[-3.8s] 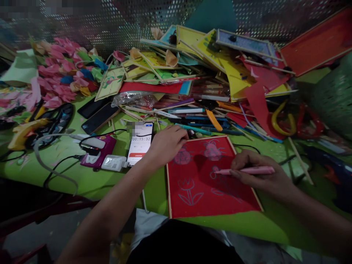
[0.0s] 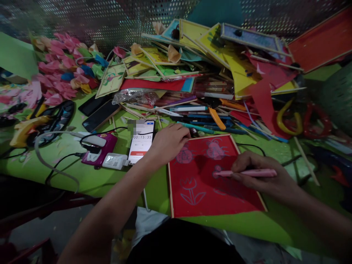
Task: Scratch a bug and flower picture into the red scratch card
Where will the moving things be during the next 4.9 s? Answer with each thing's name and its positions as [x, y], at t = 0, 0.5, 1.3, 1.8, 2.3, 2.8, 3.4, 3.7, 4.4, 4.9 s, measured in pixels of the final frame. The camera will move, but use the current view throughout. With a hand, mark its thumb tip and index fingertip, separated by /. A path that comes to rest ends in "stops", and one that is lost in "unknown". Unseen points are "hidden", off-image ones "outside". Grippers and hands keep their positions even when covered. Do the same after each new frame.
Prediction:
pink scratch pen: [246, 173] [246, 173] [245, 174] [248, 174] [248, 172] [247, 174] [247, 171] [253, 169] [251, 171] [250, 172]
right hand: [233, 173]/[237, 176] [232, 175]/[237, 178] [232, 174]/[237, 176] [233, 175]/[239, 177] [232, 172]/[239, 174] [234, 176]/[240, 178] [233, 172]/[240, 174] [237, 167]/[244, 170] [236, 171]/[244, 175] [235, 172]/[243, 175]

